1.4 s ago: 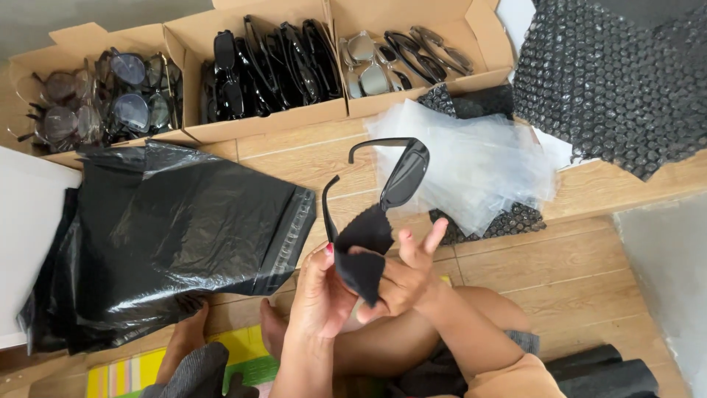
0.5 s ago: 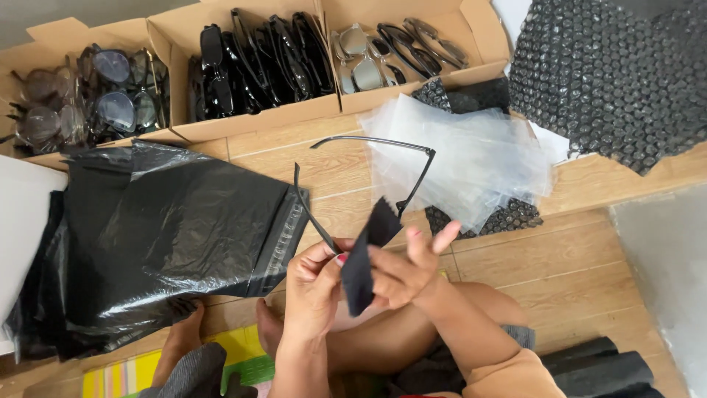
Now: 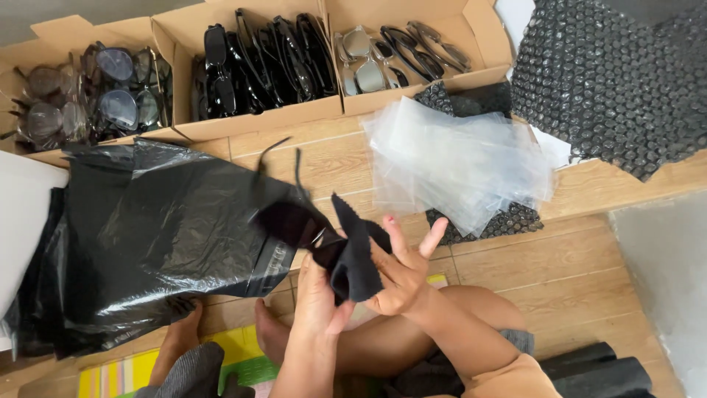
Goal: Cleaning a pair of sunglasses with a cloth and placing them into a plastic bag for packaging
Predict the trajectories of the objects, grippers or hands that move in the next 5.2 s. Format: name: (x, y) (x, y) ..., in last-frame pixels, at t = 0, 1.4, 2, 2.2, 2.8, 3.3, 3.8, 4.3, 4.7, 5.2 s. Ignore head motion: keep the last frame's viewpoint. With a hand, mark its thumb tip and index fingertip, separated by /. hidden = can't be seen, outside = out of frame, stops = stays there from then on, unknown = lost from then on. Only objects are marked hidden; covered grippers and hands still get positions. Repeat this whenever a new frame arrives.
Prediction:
black rectangular sunglasses: (320, 241) (313, 256) (340, 264) (319, 257) (351, 254) (337, 234) (372, 228) (387, 239) (341, 250) (415, 297)
black cleaning cloth: (356, 252) (372, 262) (395, 265) (392, 265) (399, 260) (375, 258) (385, 260) (392, 253) (429, 221) (475, 327)
left hand: (334, 242)/(341, 239) (374, 272)/(370, 283) (370, 278)/(360, 286) (368, 277)/(364, 287) (369, 266)/(377, 281) (362, 251)/(359, 274) (362, 242)/(362, 271) (348, 259)/(352, 272) (290, 266)/(299, 286) (364, 301)/(373, 334)
right hand: (359, 283)/(350, 249) (355, 273)/(360, 259) (380, 268)/(380, 266) (373, 270)/(375, 256) (385, 264)/(386, 254) (356, 274)/(362, 248) (373, 256)/(389, 245) (394, 249)/(384, 249) (424, 213)/(412, 239) outside/(434, 332)

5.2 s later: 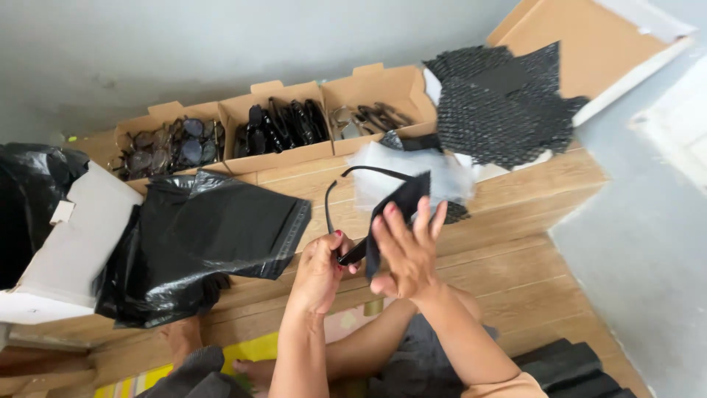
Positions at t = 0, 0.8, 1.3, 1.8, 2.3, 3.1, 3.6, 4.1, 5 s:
black rectangular sunglasses: (373, 227) (443, 266) (379, 277) (341, 282) (314, 254) (300, 250) (323, 240) (337, 257) (336, 242)
black cleaning cloth: (395, 212) (509, 276) (399, 295) (297, 275) (277, 228) (298, 238) (326, 267) (358, 214) (326, 272)
left hand: (343, 230)/(350, 253) (421, 253)/(425, 283) (336, 264)/(336, 291) (334, 285)/(333, 311) (312, 278)/(296, 306) (296, 277)/(286, 307) (321, 267)/(315, 287) (329, 274)/(318, 290) (339, 274)/(329, 293)
right hand: (375, 290)/(375, 217) (485, 339)/(463, 271) (395, 301)/(388, 279) (297, 304)/(273, 280) (277, 253)/(271, 244) (300, 232)/(297, 233) (322, 251)/(323, 264) (361, 205)/(372, 183) (322, 260)/(343, 222)

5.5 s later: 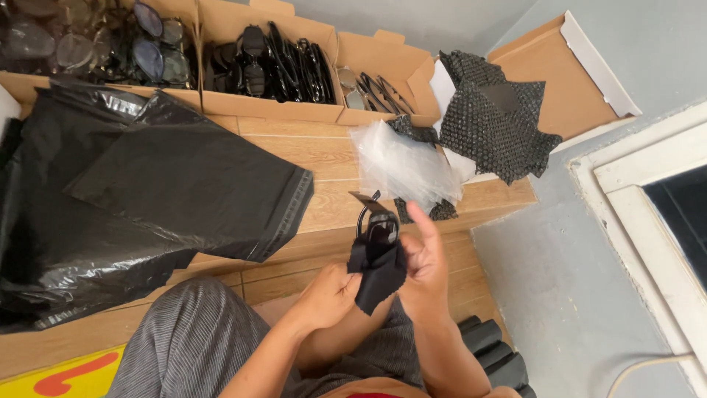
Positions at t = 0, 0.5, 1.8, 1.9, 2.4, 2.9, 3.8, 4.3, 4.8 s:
black rectangular sunglasses: (379, 235) (391, 271) (368, 280) (359, 281) (379, 225) (356, 248) (369, 269) (338, 236) (341, 229)
black cleaning cloth: (378, 274) (427, 246) (415, 292) (406, 300) (388, 280) (375, 306) (382, 267) (414, 251) (366, 258)
left hand: (360, 275)/(339, 287) (374, 278)/(348, 292) (335, 251)/(317, 266) (322, 240)/(306, 256) (335, 241)/(339, 245) (352, 249)/(374, 251) (365, 283)/(379, 280) (339, 249)/(346, 226) (351, 249)/(344, 235)
right hand: (373, 262)/(412, 205) (431, 233)/(464, 193) (413, 280)/(420, 227) (406, 294)/(405, 239) (398, 275)/(398, 275) (386, 297)/(384, 276) (392, 276)/(374, 267) (433, 268)/(429, 251) (373, 294)/(357, 257)

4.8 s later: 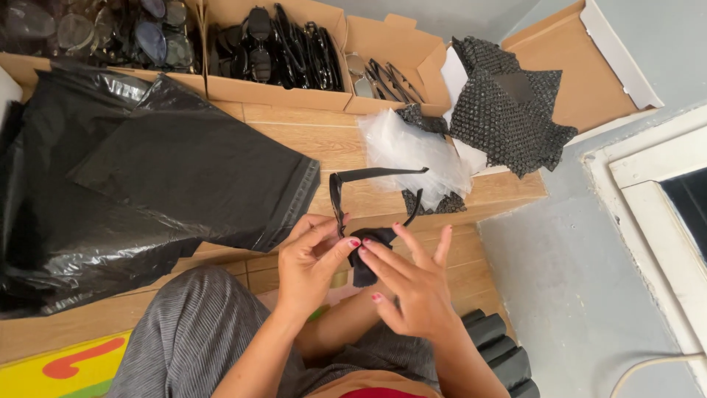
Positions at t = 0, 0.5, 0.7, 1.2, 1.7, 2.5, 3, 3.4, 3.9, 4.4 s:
black rectangular sunglasses: (345, 221) (350, 224) (344, 224) (348, 225) (343, 225) (378, 250) (380, 252) (370, 252) (350, 241) (342, 227)
black cleaning cloth: (370, 252) (375, 244) (376, 238) (370, 246) (377, 236) (473, 210) (421, 217) (413, 219) (424, 217) (368, 262)
left hand: (354, 242)/(348, 227) (363, 242)/(353, 220) (357, 242)/(346, 219) (361, 242)/(353, 222) (358, 242)/(351, 224) (384, 270)/(385, 256) (385, 272)/(387, 258) (377, 270)/(372, 264) (353, 260)/(354, 253) (350, 243)/(348, 239)
right hand: (376, 289)/(361, 250) (365, 264)/(358, 256) (367, 283)/(363, 253) (363, 266)/(354, 257) (379, 255)/(366, 246) (484, 221)/(487, 204) (425, 218)/(425, 213) (418, 219)/(419, 214) (438, 221)/(437, 217) (361, 296)/(363, 265)

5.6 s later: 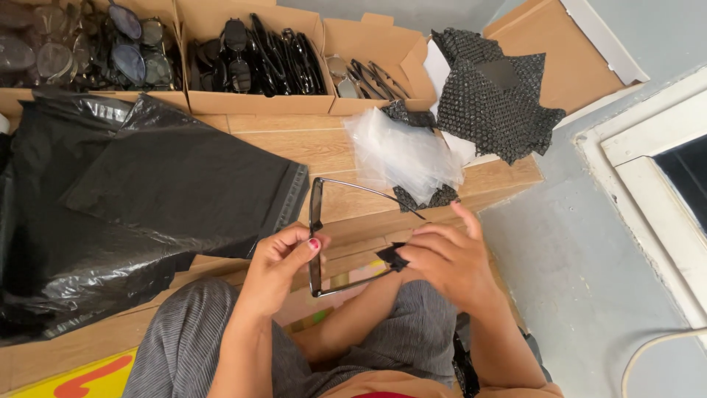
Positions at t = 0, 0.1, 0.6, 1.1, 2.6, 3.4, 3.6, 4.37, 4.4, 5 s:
black rectangular sunglasses: (319, 234) (314, 235) (373, 261) (363, 254) (336, 242) (371, 262) (355, 255) (328, 192) (327, 187) (315, 191)
black cleaning cloth: (394, 256) (417, 256) (397, 221) (387, 214) (460, 232) (364, 302) (360, 299) (335, 198) (334, 192) (333, 179)
left hand: (318, 243)/(325, 248) (311, 242)/(319, 250) (382, 275)/(384, 266) (372, 269)/(369, 262) (333, 252)/(347, 241) (359, 267)/(379, 270) (349, 256)/(367, 258) (321, 209)/(331, 215) (320, 204)/(334, 205) (308, 195)/(323, 201)
right hand: (404, 259)/(400, 253) (423, 251)/(421, 244) (403, 217)/(404, 211) (401, 210)/(396, 203) (462, 240)/(456, 218) (363, 307)/(400, 247) (366, 300)/(399, 241) (350, 218)/(335, 192) (349, 212)/(337, 189) (351, 178)/(334, 182)

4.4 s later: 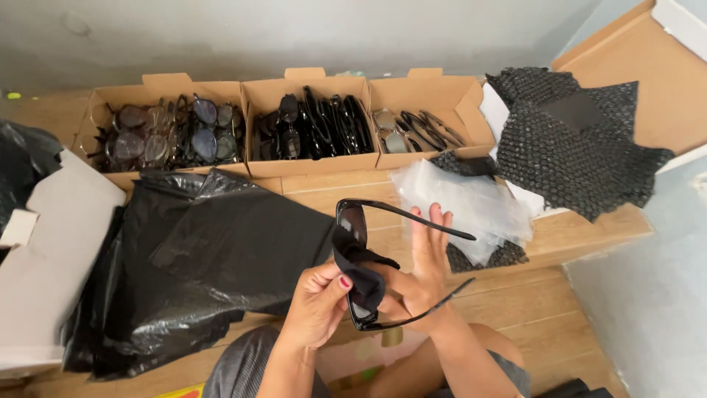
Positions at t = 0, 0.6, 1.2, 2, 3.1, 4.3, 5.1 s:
black rectangular sunglasses: (356, 261) (354, 254) (362, 274) (368, 279) (364, 285) (367, 286) (364, 265)
black cleaning cloth: (360, 269) (371, 243) (384, 248) (385, 242) (373, 252) (374, 260) (371, 260)
left hand: (348, 279)/(365, 277) (346, 260)/(363, 263) (349, 273)/(371, 283) (359, 278)/(383, 288) (354, 284)/(371, 300) (356, 285)/(372, 295) (353, 274)/(372, 284)
right hand: (373, 292)/(366, 263) (389, 244)/(373, 246) (411, 281)/(414, 204) (401, 278)/(421, 198) (399, 284)/(417, 209) (407, 277)/(373, 254) (393, 286)/(362, 276)

